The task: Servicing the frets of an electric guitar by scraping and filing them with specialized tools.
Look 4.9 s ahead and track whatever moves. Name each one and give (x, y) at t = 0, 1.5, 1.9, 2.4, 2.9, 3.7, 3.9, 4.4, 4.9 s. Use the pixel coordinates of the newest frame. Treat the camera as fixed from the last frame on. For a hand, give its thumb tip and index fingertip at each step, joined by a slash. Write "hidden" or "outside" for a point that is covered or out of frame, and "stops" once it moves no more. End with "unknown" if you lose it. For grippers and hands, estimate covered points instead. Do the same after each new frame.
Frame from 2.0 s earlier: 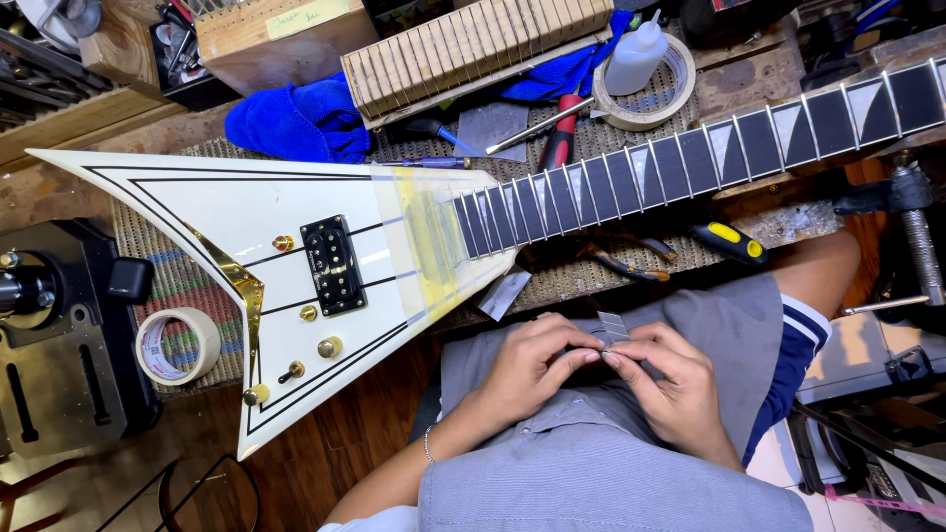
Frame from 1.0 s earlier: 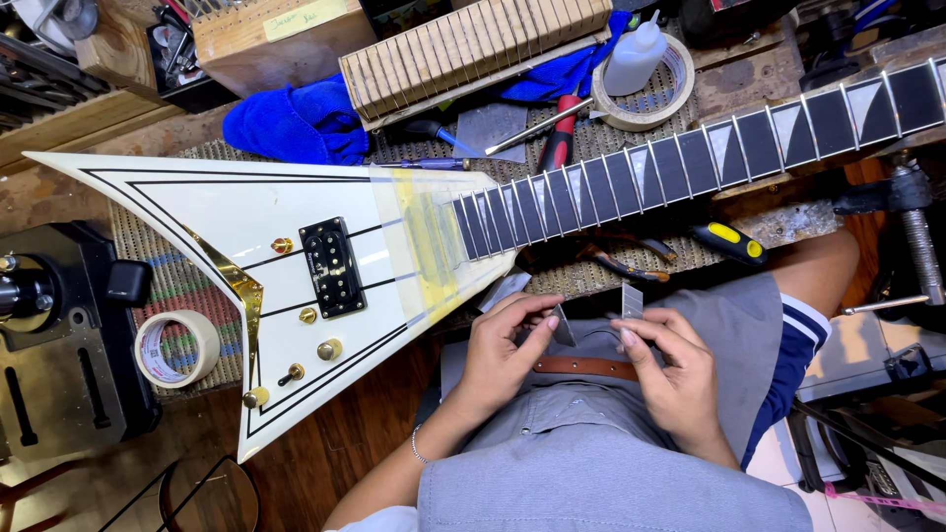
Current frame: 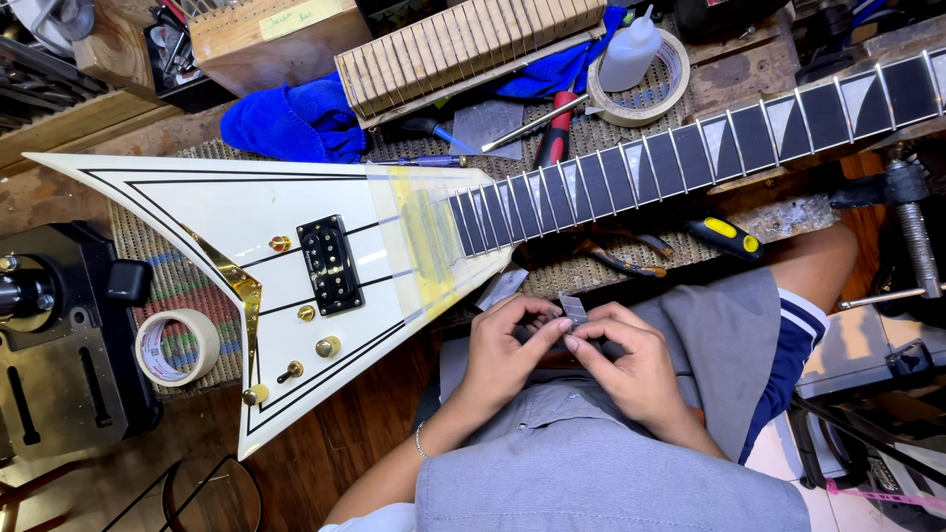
steel utility blade segment: (572, 309) (599, 324) (602, 321) (609, 299) (583, 310) (561, 311) (560, 306) (563, 306) (570, 304)
steel utility blade segment: (571, 328) (575, 340) (578, 339) (574, 327) (556, 306) stops
left hand: (567, 321)/(559, 307) (489, 320)/(503, 338) (517, 320)/(524, 330) (561, 325)/(560, 329) (543, 308)/(535, 319) (550, 313)/(540, 328) stops
right hand: (572, 338)/(572, 339) (590, 351)/(595, 346) (593, 350)/(598, 346) (602, 324)/(596, 320) (586, 322)/(586, 310) (566, 321)/(559, 321) (567, 319)/(560, 319) (569, 320)/(563, 321) (573, 319)/(569, 320)

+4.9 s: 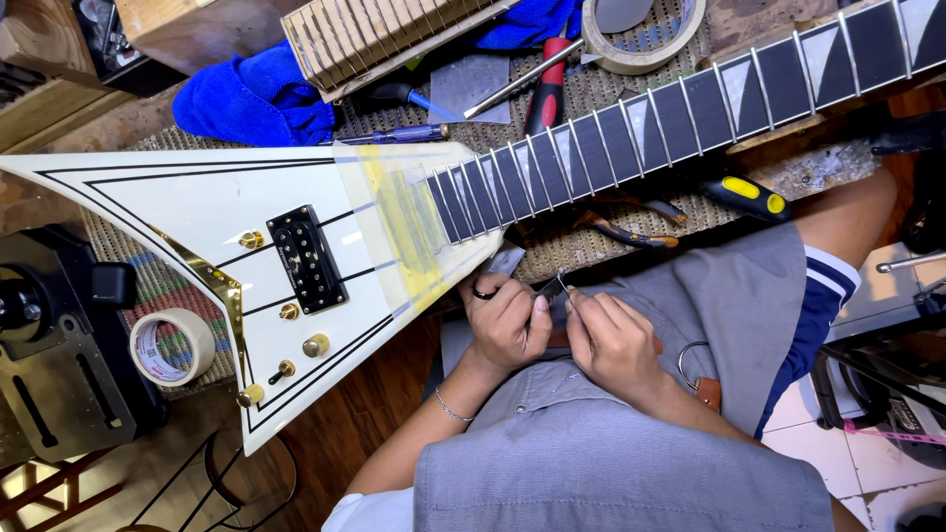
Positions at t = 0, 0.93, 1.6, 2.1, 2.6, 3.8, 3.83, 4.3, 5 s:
steel utility blade segment: (565, 285) (564, 285) (571, 284) (571, 282) (564, 285) (567, 278) (566, 278) (582, 274) (601, 275)
right hand: (569, 302)/(564, 302) (568, 298)/(564, 299) (572, 296)/(569, 292) (572, 294)/(568, 290) (568, 299)/(564, 295) (570, 292)/(564, 287) (570, 291)/(564, 287) (585, 289)/(584, 284) (606, 284)/(605, 275)

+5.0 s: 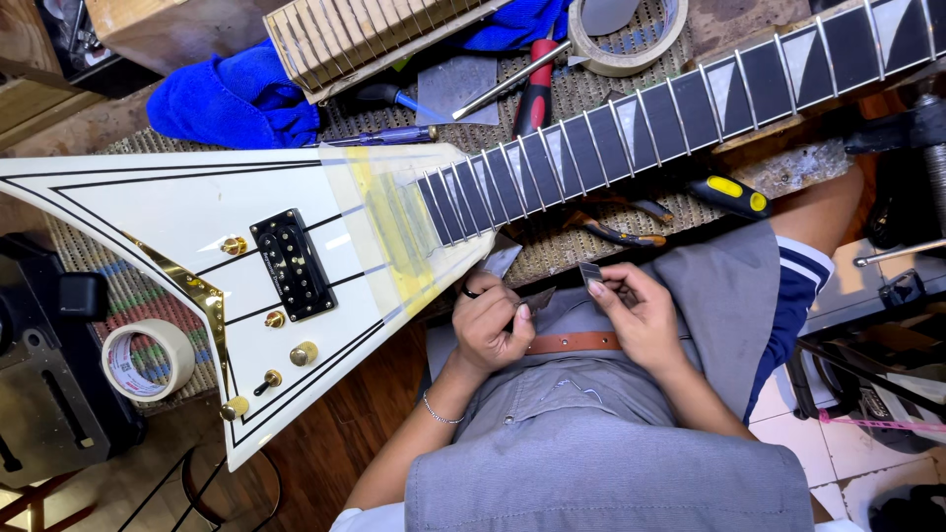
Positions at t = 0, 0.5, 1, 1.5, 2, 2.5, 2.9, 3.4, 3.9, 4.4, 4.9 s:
steel utility blade segment: (591, 275) (609, 275) (563, 302) (544, 290) (543, 284) (546, 284) (544, 292) stops
left hand: (523, 306)/(517, 323) (521, 307)/(515, 325) (526, 306)/(520, 318) (525, 302)/(521, 316) (525, 302)/(520, 317) (527, 304)/(521, 317) (524, 301)/(518, 319) (521, 300)/(515, 319) (521, 298)/(513, 319) (524, 299)/(513, 318) (520, 330)/(511, 345)
right hand: (596, 283)/(595, 275) (612, 283)/(611, 282) (563, 312)/(561, 297) (551, 306)/(546, 295) (550, 306)/(544, 295) (552, 304)/(547, 293) (551, 304)/(546, 294) (551, 303)/(547, 292) (553, 305)/(549, 297) (551, 303)/(546, 294) (560, 304)/(556, 293)

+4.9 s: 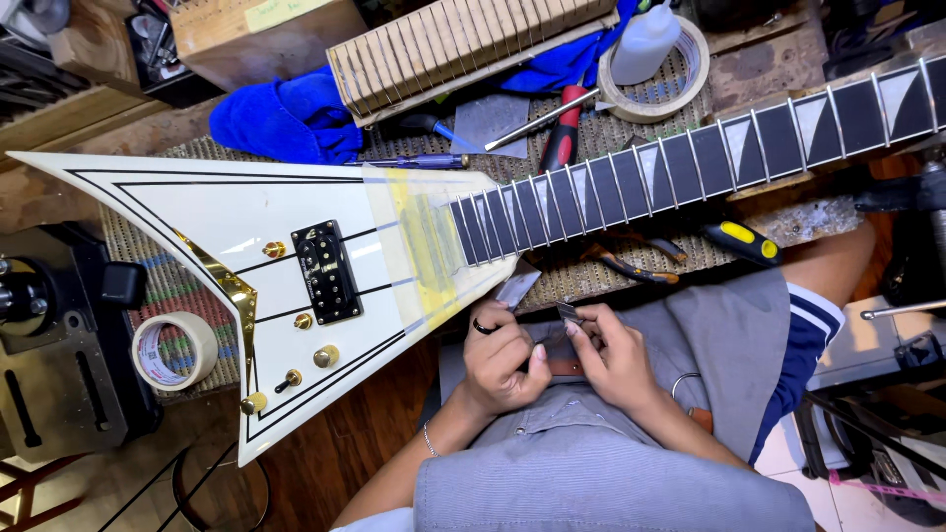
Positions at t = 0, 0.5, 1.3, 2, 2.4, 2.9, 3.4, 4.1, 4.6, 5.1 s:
steel utility blade segment: (568, 315) (612, 345) (588, 353) (609, 332) (622, 330) (627, 331) (627, 330) (613, 312) (612, 339) (612, 337)
steel utility blade segment: (548, 337) (587, 372) (572, 356) (588, 346) (605, 356) (604, 354) (599, 352) (563, 333) (584, 341) (581, 339)
left hand: (539, 348)/(527, 363) (574, 365)/(548, 389) (569, 361)/(570, 373) (592, 372)/(592, 366) (600, 372)/(593, 365) (602, 371)/(589, 365) (587, 371)/(568, 377) (556, 347)/(551, 364) (572, 354)/(579, 368) (573, 353)/(574, 372)
right hand: (575, 329)/(572, 319) (616, 357)/(624, 306) (595, 375)/(587, 388) (611, 353)/(602, 343) (619, 348)/(612, 344) (623, 347)/(617, 345) (623, 340)/(617, 347) (612, 324)/(627, 286) (593, 364)/(598, 314) (594, 359)/(599, 314)

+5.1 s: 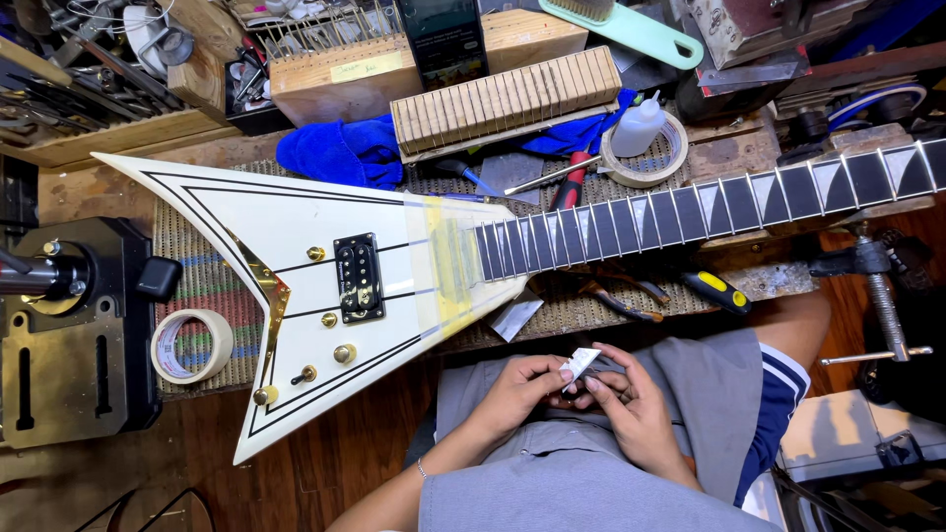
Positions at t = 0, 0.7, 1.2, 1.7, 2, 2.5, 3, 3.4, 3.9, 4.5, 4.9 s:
steel utility blade segment: (606, 366) (597, 369) (589, 370) (597, 357) (579, 348) (570, 352) (578, 350) (565, 352) (562, 347) (568, 337) (567, 339)
steel utility blade segment: (579, 362) (573, 364) (574, 365) (564, 355) (560, 346) (560, 345) (553, 350) (553, 344) stops
left hand: (571, 375)/(572, 392) (566, 371)/(565, 389) (566, 373)/(566, 390) (562, 369)/(558, 383) (555, 355)/(556, 373) (551, 351)/(557, 368) (552, 359)/(546, 379) (550, 352)/(542, 375) stops
right hand: (590, 385)/(595, 345) (590, 384)/(593, 353) (591, 387)/(588, 374) (601, 362)/(599, 357) (581, 355)/(577, 352) (570, 355)/(571, 356) (582, 356)/(583, 354) (570, 360)/(568, 359) (571, 355)/(567, 354) stops

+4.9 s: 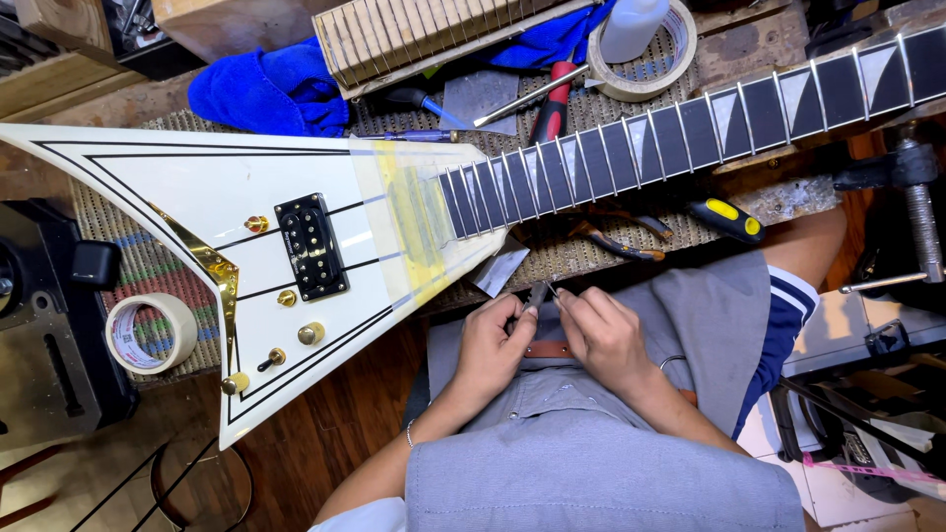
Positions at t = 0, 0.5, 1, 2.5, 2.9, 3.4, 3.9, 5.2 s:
steel utility blade segment: (553, 291) (551, 292) (552, 291) (553, 290) (561, 293) (591, 343) (593, 324) (571, 251)
steel utility blade segment: (538, 296) (537, 296) (538, 297) (537, 298) (542, 310) (567, 324) (569, 335) (535, 295)
left hand: (532, 309)/(521, 333) (533, 312)/(518, 337) (533, 314)/(518, 336) (533, 315)/(516, 335) (536, 321)/(520, 342) (558, 335)/(552, 354) (569, 347)/(558, 343) (524, 309)/(527, 305)
right hand: (560, 303)/(556, 303) (558, 305)/(554, 306) (558, 305)/(554, 306) (558, 304)/(554, 304) (567, 300)/(562, 291) (599, 318)/(572, 319) (581, 324)/(578, 336) (571, 264)/(569, 238)

